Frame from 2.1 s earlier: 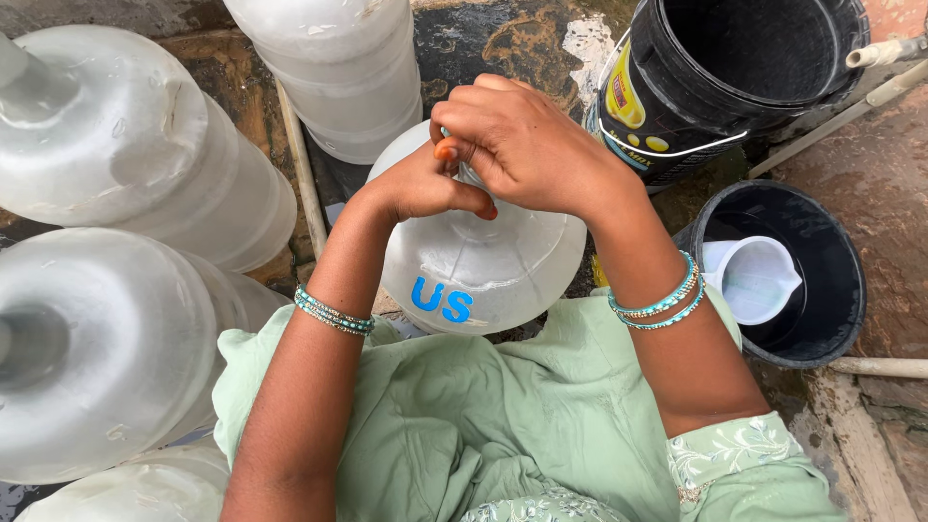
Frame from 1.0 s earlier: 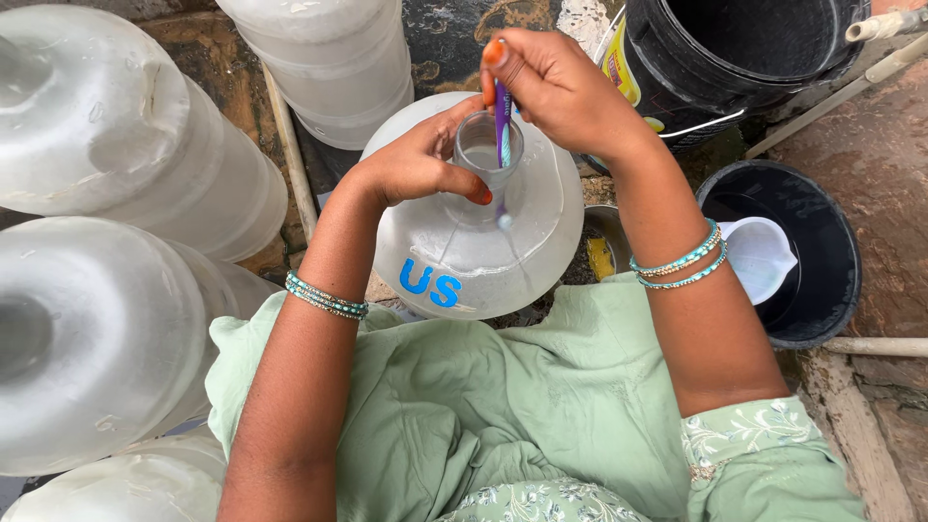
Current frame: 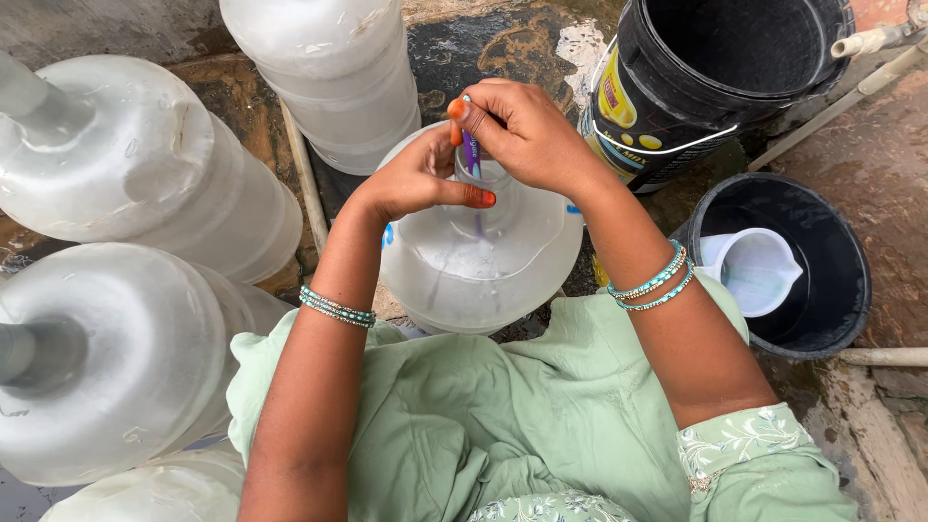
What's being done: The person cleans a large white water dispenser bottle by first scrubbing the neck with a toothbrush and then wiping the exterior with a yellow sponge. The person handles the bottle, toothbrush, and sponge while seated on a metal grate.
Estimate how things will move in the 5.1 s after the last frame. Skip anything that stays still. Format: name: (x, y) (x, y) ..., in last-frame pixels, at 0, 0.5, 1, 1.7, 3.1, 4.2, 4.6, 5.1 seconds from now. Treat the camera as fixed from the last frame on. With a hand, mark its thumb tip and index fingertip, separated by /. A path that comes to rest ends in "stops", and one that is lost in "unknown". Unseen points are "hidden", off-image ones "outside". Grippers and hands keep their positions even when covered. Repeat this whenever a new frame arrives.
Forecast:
large white water bottle with blue US lettering: (478, 236) (451, 242) (451, 242) (469, 215) (471, 227) (479, 230) (474, 237) (470, 239)
purple and teal toothbrush: (473, 162) (504, 114) (478, 149) (515, 96) (486, 156) (493, 159) (524, 131) (524, 127)
left hand: (486, 202)/(498, 134) (551, 188)/(509, 155) outside (493, 199)/(506, 137) (477, 220)/(505, 149) (535, 201)/(488, 141) (497, 237)/(515, 171) (494, 240)/(519, 171)
right hand: (464, 113)/(472, 138) (516, 45)/(507, 84) (463, 90)/(476, 111) outside/(527, 17) (486, 110)/(477, 117) (469, 111)/(484, 129) (566, 10)/(546, 45) (574, 2)/(558, 33)

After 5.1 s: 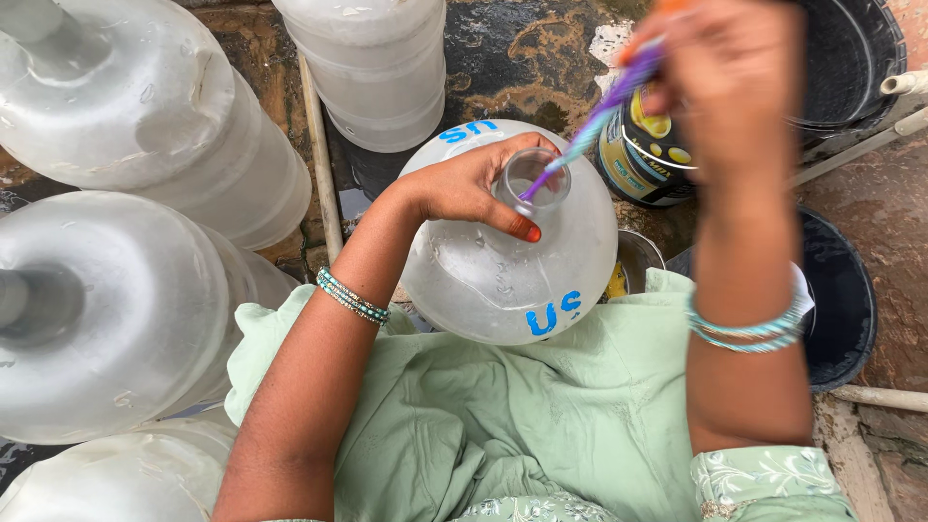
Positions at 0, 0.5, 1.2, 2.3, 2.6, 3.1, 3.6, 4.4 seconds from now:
purple and teal toothbrush: (587, 132) (564, 143) (646, 141) (639, 147) (524, 166) (526, 157) (582, 111) (527, 155)
left hand: (529, 242)/(563, 173) (521, 242)/(561, 180) (515, 233)/(564, 176) (527, 234)/(558, 177) (539, 212)/(550, 138) (528, 216)/(539, 122) (478, 103)/(534, 151) (481, 97)/(539, 145)
right hand: (667, 6)/(643, 38) (597, 56)/(573, 69) (758, 35)/(701, 90) (706, 89)/(665, 110) (528, 99)/(527, 115) (528, 113)/(530, 115) (651, 21)/(613, 42) (540, 96)/(529, 114)

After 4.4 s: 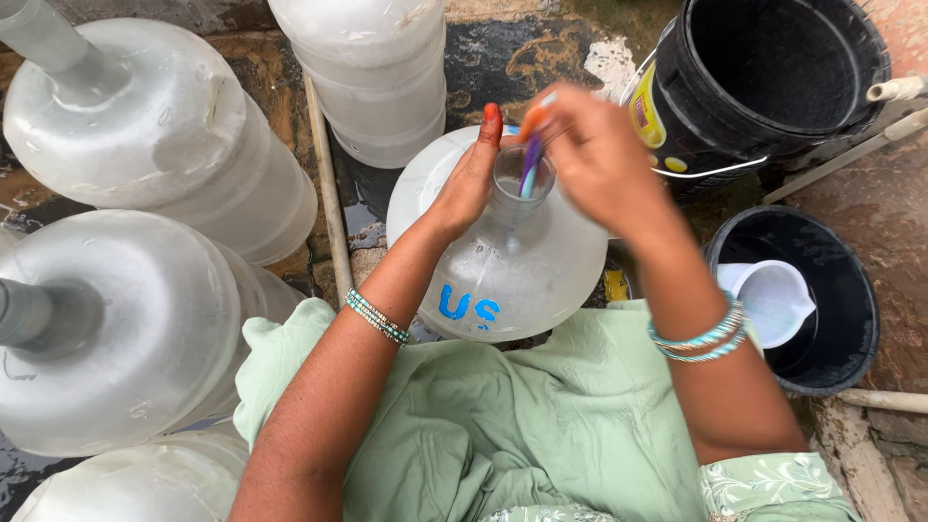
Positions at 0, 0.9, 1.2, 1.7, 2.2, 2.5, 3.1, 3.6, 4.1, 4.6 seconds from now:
purple and teal toothbrush: (531, 165) (582, 146) (513, 181) (516, 174) (536, 169) (538, 164) (527, 161) (543, 165) (553, 169) (538, 152)
left hand: (485, 113)/(540, 157) (481, 113)/(533, 167) (478, 121)/(509, 137) (479, 125)/(520, 140) (476, 118)/(539, 168) (475, 125)/(539, 168) (495, 161)/(534, 143) (464, 140)/(530, 146) (565, 212)/(513, 109) (550, 205)/(516, 134)
right hand: (542, 111)/(532, 128) (651, 74)/(610, 95) (497, 132)/(507, 148) (505, 104)/(505, 123) (571, 106)/(557, 133) (554, 94)/(538, 129) (503, 96)/(514, 124) (609, 112)/(575, 129) (596, 100)/(567, 131) (561, 102)/(543, 116)

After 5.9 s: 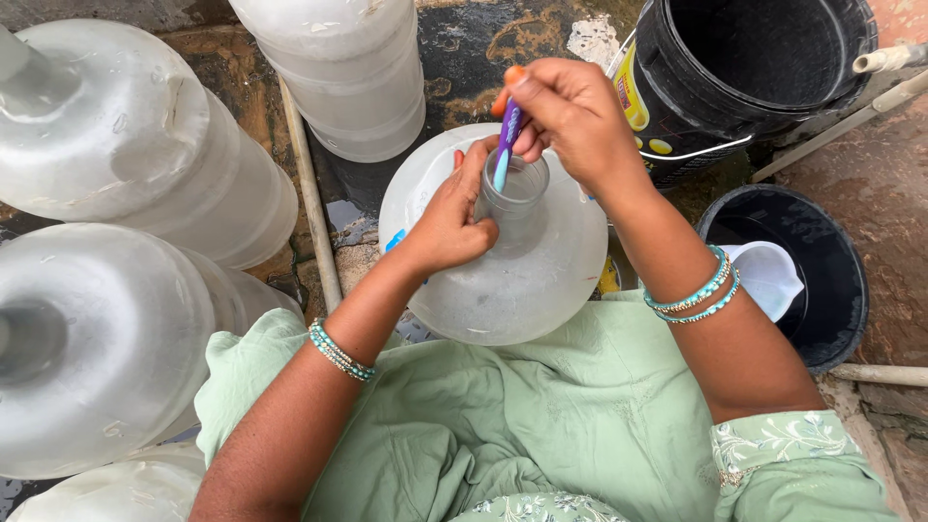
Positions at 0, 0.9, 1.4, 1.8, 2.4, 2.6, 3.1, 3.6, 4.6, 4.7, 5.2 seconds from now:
large white water bottle with blue US lettering: (494, 238) (499, 238) (494, 236) (493, 235) (495, 233) (493, 232) (472, 228) (474, 227) (475, 242) stops
purple and teal toothbrush: (506, 149) (521, 158) (517, 152) (503, 147) (537, 129) (579, 128) (539, 116) (552, 115) (492, 173) (506, 169) (496, 175)
left hand: (485, 224)/(504, 130) (503, 241)/(499, 109) (521, 228)/(508, 128) (533, 222)/(507, 130) (535, 223)/(508, 133) (531, 219)/(508, 134) (496, 220)/(506, 127) (497, 215)/(505, 120) (283, 377)/(292, 363) (288, 390)/(297, 378) (327, 364)/(334, 359)
right hand: (515, 75)/(499, 108) (541, 91)/(522, 113) (554, 75)/(536, 96) (535, 65)/(527, 78) (575, 52)/(555, 66) (645, 58)/(617, 76) (625, 48)/(595, 71) (616, 39)/(590, 65) (522, 128)/(507, 133) (530, 127)/(516, 131) (531, 138)/(517, 139)

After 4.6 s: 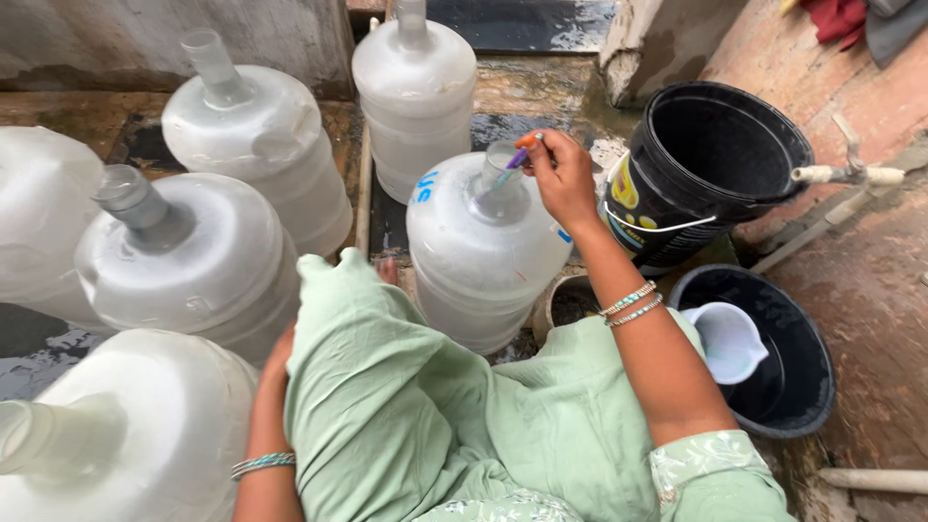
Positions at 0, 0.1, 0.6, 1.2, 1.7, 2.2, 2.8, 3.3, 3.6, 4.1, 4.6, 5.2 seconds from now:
purple and teal toothbrush: (509, 168) (519, 167) (511, 165) (510, 171) (507, 161) (512, 164) (516, 182) (570, 104) (526, 132) (519, 125) (518, 119) (543, 99)
left hand: (309, 333)/(318, 327) (307, 349)/(316, 345) (343, 343)/(349, 343) (352, 355)/(357, 353) (355, 373)/(358, 370) (304, 338)/(305, 344) (504, 179)/(503, 137) (518, 190)/(541, 163) (521, 187)/(539, 157) stops
right hand: (533, 137)/(524, 145) (538, 137)/(530, 145) (536, 139)/(529, 147) (534, 142)/(529, 152) (531, 130)/(525, 140) (534, 136)/(525, 147) (534, 142)/(527, 146) (617, 59)/(604, 69) (545, 95)/(538, 106) (530, 84)/(524, 102) (528, 74)/(519, 89) (560, 61)/(548, 80)

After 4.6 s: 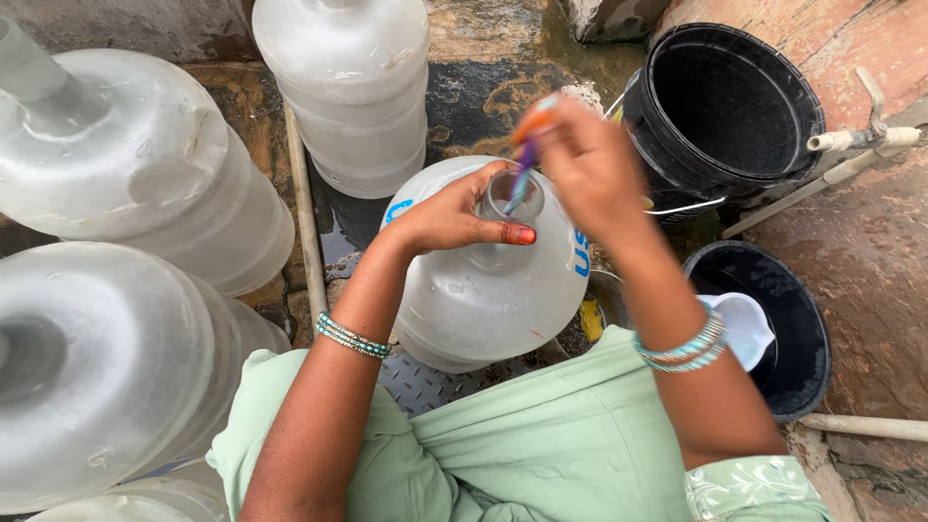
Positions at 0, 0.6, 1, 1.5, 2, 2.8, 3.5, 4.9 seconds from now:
large white water bottle with blue US lettering: (484, 264) (482, 268) (497, 260) (476, 275) (453, 270) (480, 272) (480, 268) (485, 253)
purple and teal toothbrush: (522, 174) (563, 157) (522, 187) (499, 196) (513, 187) (575, 172) (556, 185) (533, 200)
left hand: (527, 242)/(530, 182) (526, 247)/(531, 186) (541, 255)/(513, 146) (507, 261)/(516, 166) (514, 238)/(487, 168) (522, 259)/(527, 201) (522, 254)/(527, 197) (552, 267)/(527, 185)
right hand: (533, 116)/(519, 131) (586, 108)/(566, 128) (519, 145)/(515, 162) (512, 160)/(499, 175) (545, 137)/(529, 140) (634, 107)/(618, 118) (598, 137)/(574, 147) (547, 147)/(531, 170)

